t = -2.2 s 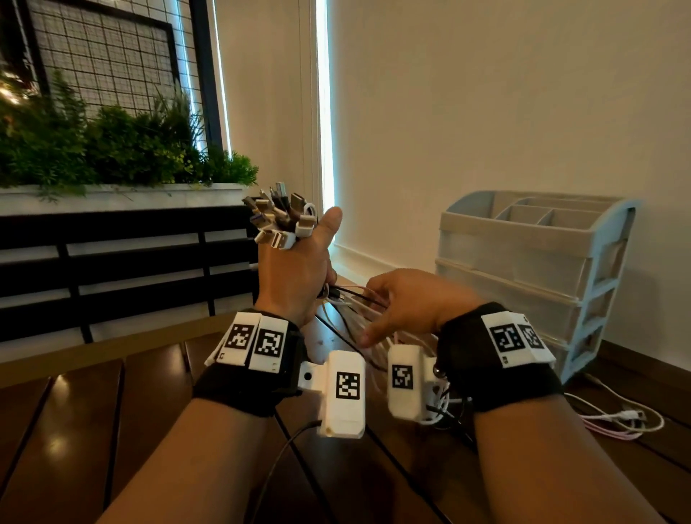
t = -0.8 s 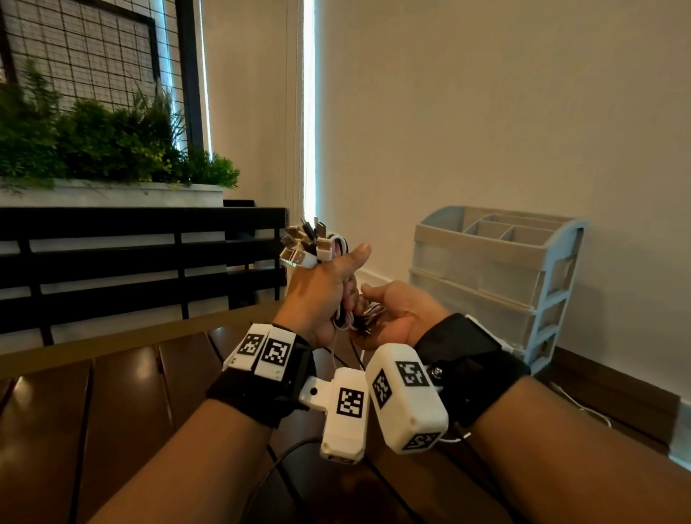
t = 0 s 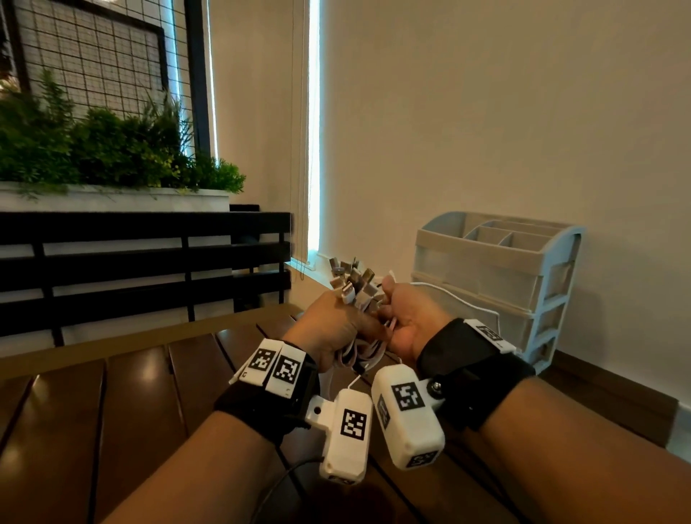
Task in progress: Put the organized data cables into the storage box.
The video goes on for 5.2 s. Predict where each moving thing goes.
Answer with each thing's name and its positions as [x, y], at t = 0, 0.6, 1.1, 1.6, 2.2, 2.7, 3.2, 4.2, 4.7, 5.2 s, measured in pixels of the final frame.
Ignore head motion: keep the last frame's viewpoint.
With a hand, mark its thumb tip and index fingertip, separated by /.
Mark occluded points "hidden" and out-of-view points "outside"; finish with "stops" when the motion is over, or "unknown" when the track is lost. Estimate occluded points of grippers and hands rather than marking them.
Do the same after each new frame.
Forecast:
bundle of white, pink and black data cables: [362, 313] [354, 333] [356, 344] [351, 346] [356, 345] [358, 347] [353, 347] [337, 336] [339, 331] [347, 346]
left hand: [385, 339]/[389, 320] [378, 356]/[384, 334] [377, 363]/[389, 351] [371, 363]/[376, 352] [391, 343]/[384, 355] [391, 354]/[376, 365] [379, 349]/[368, 361] [348, 308]/[343, 330] [336, 288]/[331, 323] [353, 308]/[348, 342]
right hand: [378, 277]/[367, 287] [358, 287]/[344, 302] [361, 288]/[357, 320] [360, 298]/[360, 320] [365, 292]/[371, 323] [379, 345]/[352, 309] [371, 331]/[367, 329] [335, 391]/[370, 392] [338, 400]/[337, 410] [389, 343]/[394, 349]

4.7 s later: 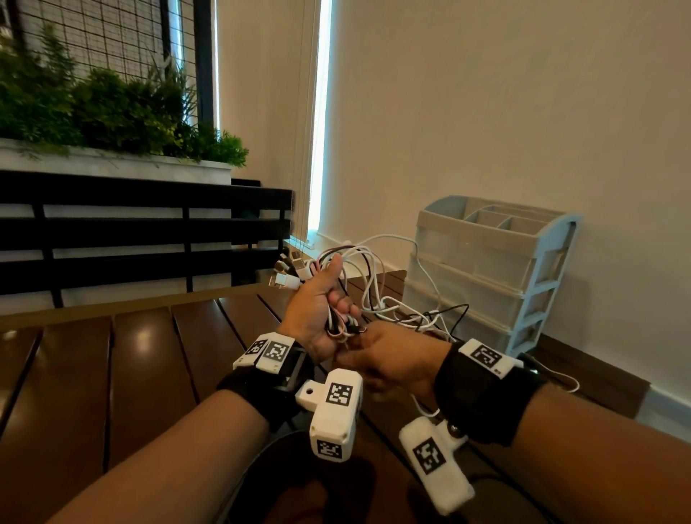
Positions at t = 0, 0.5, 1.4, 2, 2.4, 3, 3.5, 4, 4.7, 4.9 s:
bundle of white, pink and black data cables: [341, 297] [349, 312] [358, 321] [361, 324] [345, 313] [345, 316] [355, 318] [348, 319] [358, 329] [363, 333]
left hand: [340, 258]/[334, 289] [356, 277]/[349, 308] [385, 298]/[371, 324] [392, 308]/[379, 327] [366, 308]/[353, 316] [363, 311]/[353, 320] [383, 313]/[379, 331] [371, 303]/[358, 324] [376, 292]/[383, 320] [380, 293]/[397, 322]
right hand: [337, 360]/[337, 369] [388, 311]/[392, 318] [384, 306]/[369, 269] [385, 297]/[387, 295] [417, 328]/[420, 321] [402, 334]/[398, 244] [372, 312]/[363, 299] [382, 299]/[389, 318] [377, 284]/[380, 317] [383, 287]/[381, 323]

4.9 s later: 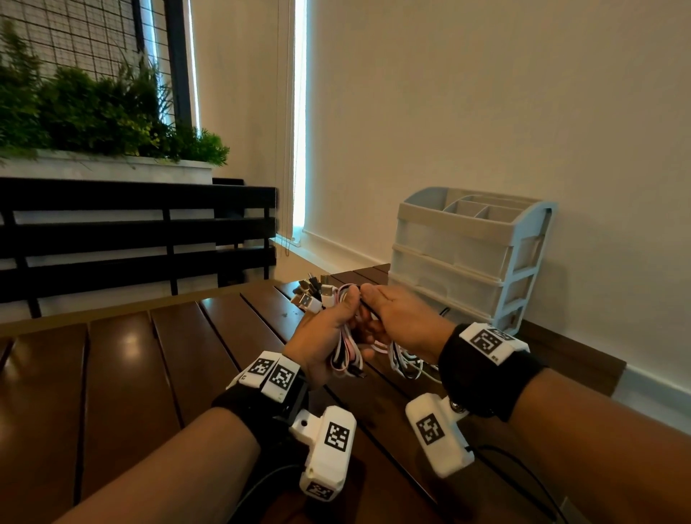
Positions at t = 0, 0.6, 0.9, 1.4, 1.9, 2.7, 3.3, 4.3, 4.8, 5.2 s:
bundle of white, pink and black data cables: [343, 327] [349, 327] [353, 328] [351, 328] [339, 319] [326, 313] [319, 312] [328, 319] [335, 323] [320, 318]
left hand: [359, 286]/[377, 315] [360, 289]/[378, 299] [361, 290]/[380, 300] [371, 304]/[382, 308] [363, 292]/[367, 306] [332, 275]/[339, 293] [336, 276]/[332, 297] [348, 293]/[349, 309] [360, 304]/[347, 319] [331, 284]/[328, 302]
right hand: [362, 280]/[361, 316] [357, 282]/[343, 304] [361, 286]/[347, 301] [357, 291]/[370, 296] [355, 281]/[339, 313] [343, 351]/[358, 357] [342, 343]/[359, 357] [362, 356]/[372, 358] [374, 375]/[387, 357] [412, 348]/[400, 307]

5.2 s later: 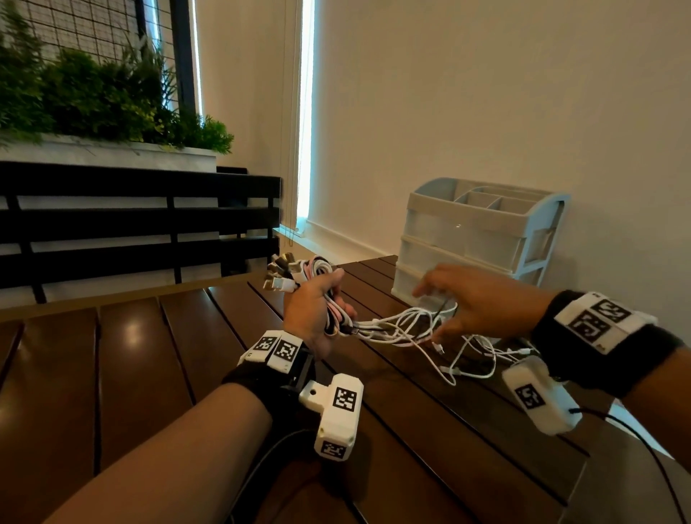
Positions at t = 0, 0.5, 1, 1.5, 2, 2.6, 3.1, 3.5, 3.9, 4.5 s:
bundle of white, pink and black data cables: [333, 306] [332, 305] [326, 305] [316, 304] [318, 305] [322, 304] [322, 300] [331, 306] [348, 318] [358, 316]
left hand: [343, 272]/[341, 290] [340, 270]/[337, 289] [335, 269]/[332, 288] [322, 269]/[319, 287] [323, 270]/[322, 288] [332, 269]/[328, 287] [338, 268]/[332, 287] [351, 287]/[341, 300] [373, 302]/[381, 315] [380, 287]/[392, 312]
right hand: [425, 336]/[412, 297] [463, 321]/[478, 333] [500, 305]/[518, 321] [537, 319]/[556, 335] [565, 333]/[566, 341] [388, 314]/[375, 283] [342, 333]/[367, 348] [375, 336]/[386, 336] [381, 328]/[380, 329] [379, 308]/[382, 314]

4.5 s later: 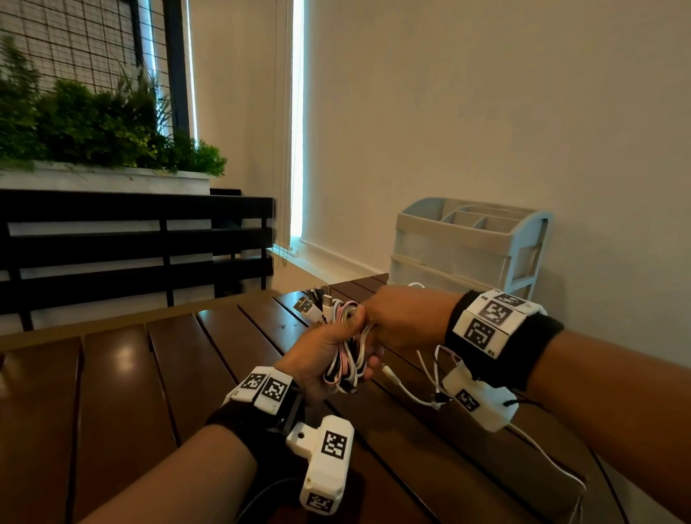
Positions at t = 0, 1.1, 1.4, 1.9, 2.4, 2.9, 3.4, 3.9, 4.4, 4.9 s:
left hand: [366, 311]/[379, 335] [376, 354]/[371, 352] [375, 357]/[381, 347] [389, 337]/[377, 351] [377, 336]/[370, 347] [369, 327]/[357, 342] [367, 326]/[355, 342] [361, 322]/[350, 340] [368, 326]/[355, 342] [366, 326]/[355, 343]
right hand: [366, 331]/[371, 337] [375, 320]/[376, 301] [366, 317]/[377, 304] [377, 316]/[382, 310] [373, 299]/[384, 328] [382, 327]/[380, 319] [400, 320]/[407, 318] [438, 324]/[431, 327] [435, 334]/[431, 345] [431, 334]/[434, 331]

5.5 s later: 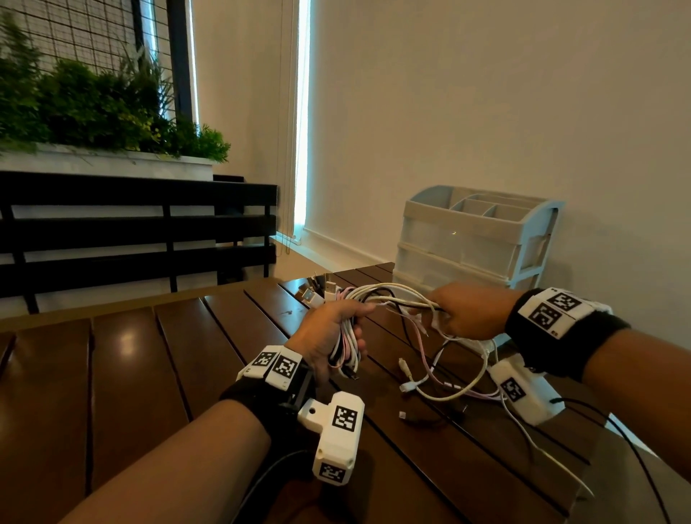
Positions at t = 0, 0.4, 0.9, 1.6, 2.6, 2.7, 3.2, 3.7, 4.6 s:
bundle of white, pink and black data cables: [348, 327] [348, 330] [343, 322] [351, 321] [358, 325] [357, 323] [345, 313] [335, 308] [336, 312]
left hand: [372, 309]/[361, 325] [376, 313]/[365, 328] [367, 306]/[356, 320] [370, 299]/[381, 305] [380, 319]/[390, 307] [379, 319]/[390, 307] [364, 298]/[360, 290] [347, 281]/[343, 281] [355, 287]/[348, 295]
right hand: [437, 319]/[432, 325] [405, 294]/[384, 243] [388, 273]/[399, 312] [374, 286]/[379, 309] [364, 295]/[355, 308] [361, 298]/[355, 309] [365, 306]/[378, 304] [357, 305]/[361, 312] [352, 358]/[366, 359]

